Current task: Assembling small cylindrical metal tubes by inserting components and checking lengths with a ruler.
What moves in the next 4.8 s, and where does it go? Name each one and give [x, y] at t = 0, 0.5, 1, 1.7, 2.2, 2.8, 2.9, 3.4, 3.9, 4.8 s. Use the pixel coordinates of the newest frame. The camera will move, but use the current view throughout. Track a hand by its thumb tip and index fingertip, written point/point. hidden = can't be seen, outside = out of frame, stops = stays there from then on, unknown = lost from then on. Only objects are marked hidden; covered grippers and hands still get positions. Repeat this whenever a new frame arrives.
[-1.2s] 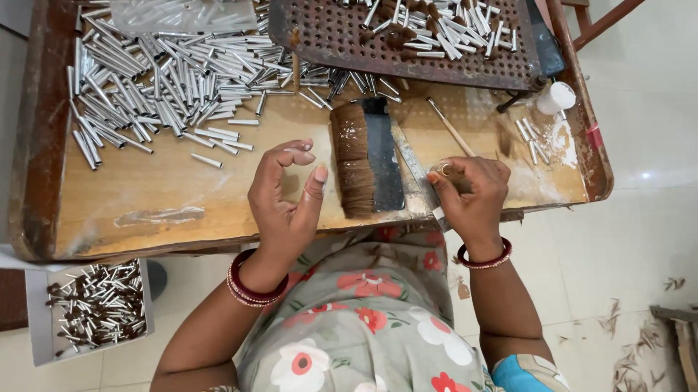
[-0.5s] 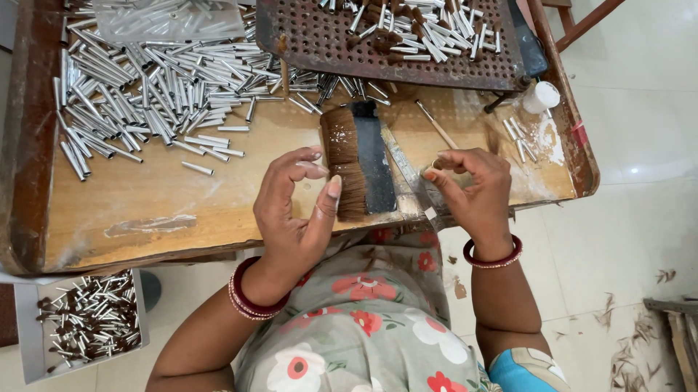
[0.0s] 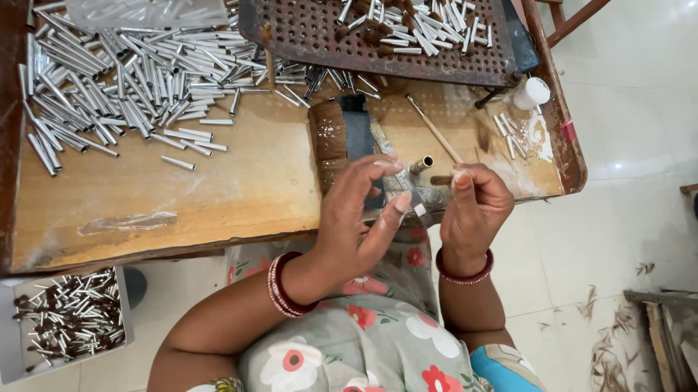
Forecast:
small tuft of brown bristles: [443, 180] [436, 214] [413, 213] [421, 201] [412, 219] [414, 227] [412, 231] [413, 224] [401, 227] [322, 174]
silver metal ferrule tube: hidden hidden hidden hidden [394, 220] [397, 226] [396, 228] [387, 226] [388, 224] [336, 184]
thin wooden rod with metal tips: [437, 134] [437, 134] [437, 134] [437, 134] [437, 134] [437, 134] [437, 134] [437, 134] [437, 134] [389, 216]
left hand: [402, 198]/[395, 169] [422, 208]/[414, 218] [398, 212]/[393, 219] [214, 117]/[215, 108] [376, 227]/[384, 210] [382, 229]/[389, 215] [380, 228]/[388, 217] [384, 231]/[383, 219] [394, 234]/[390, 220] [332, 188]/[335, 181]
right hand: [465, 177]/[459, 175] [435, 224]/[434, 203] [413, 243]/[415, 199] [432, 198]/[437, 191] [429, 218]/[418, 210] [412, 228]/[419, 218] [408, 238]/[413, 222] [418, 246]/[429, 209] [411, 241]/[413, 221] [415, 227]/[424, 220]

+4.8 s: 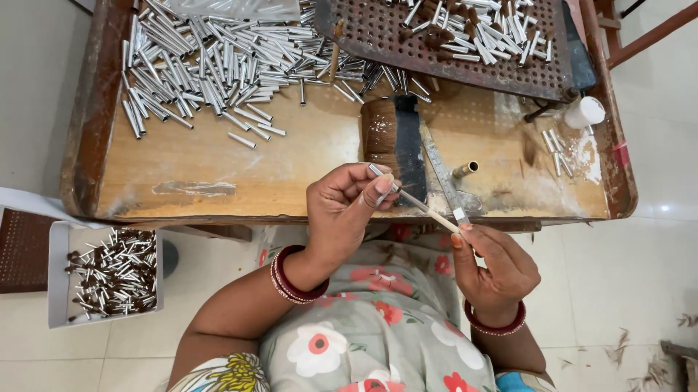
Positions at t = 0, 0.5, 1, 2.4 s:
small tuft of brown bristles: [373, 169] [388, 186] [450, 249] [472, 236]
silver metal ferrule tube: [385, 180] [396, 192] [439, 237] [477, 248]
thin wooden rod with metal tips: [436, 217] [494, 171] [502, 149] [502, 149]
left hand: [381, 183]/[384, 177] [404, 199]/[396, 198] [427, 231]/[430, 223] [442, 282]/[435, 259]
right hand: [457, 232]/[467, 226] [502, 192]/[510, 184] [441, 253]/[448, 236] [485, 252]/[488, 244]

